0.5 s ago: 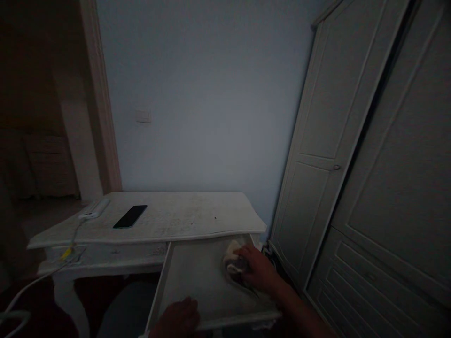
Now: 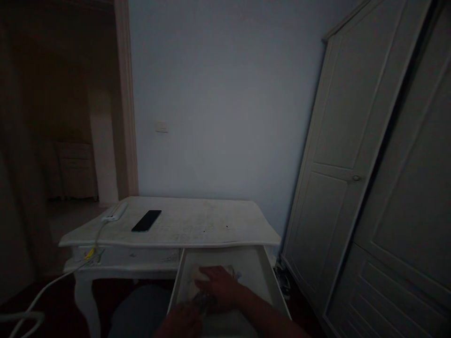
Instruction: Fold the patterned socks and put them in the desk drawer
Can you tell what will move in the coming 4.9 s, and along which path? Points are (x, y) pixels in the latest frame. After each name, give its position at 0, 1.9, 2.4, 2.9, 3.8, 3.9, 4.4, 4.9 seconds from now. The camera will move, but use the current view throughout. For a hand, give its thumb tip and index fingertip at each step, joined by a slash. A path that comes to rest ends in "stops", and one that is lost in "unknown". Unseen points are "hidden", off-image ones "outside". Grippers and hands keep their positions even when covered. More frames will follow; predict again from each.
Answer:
beige and gray cleaning cloth: (209, 291) (232, 270) (203, 301) (206, 300) (211, 300) (216, 298) (228, 274) (198, 291)
right hand: (206, 319)/(194, 284) (229, 263)/(225, 254) (194, 323)/(187, 307) unknown

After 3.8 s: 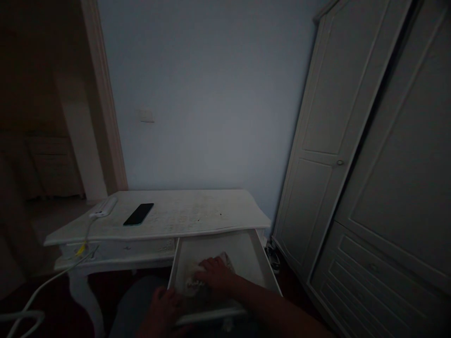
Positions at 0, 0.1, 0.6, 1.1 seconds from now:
beige and gray cleaning cloth: (208, 280) (213, 278) (224, 257) (196, 274)
right hand: (204, 299)/(194, 277) (213, 296)/(204, 272) (213, 263)/(215, 245) (188, 294)/(183, 272)

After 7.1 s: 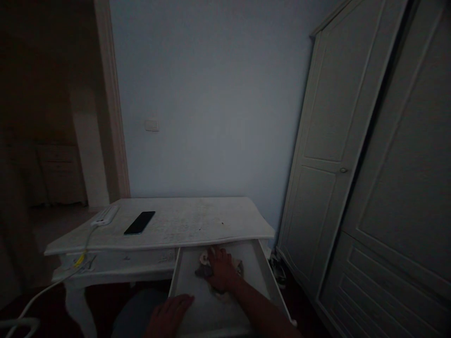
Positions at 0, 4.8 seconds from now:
beige and gray cleaning cloth: (217, 272) (225, 267)
left hand: (181, 323)/(191, 300) outside/(186, 324)
right hand: (205, 281)/(206, 250) (218, 256)/(216, 248)

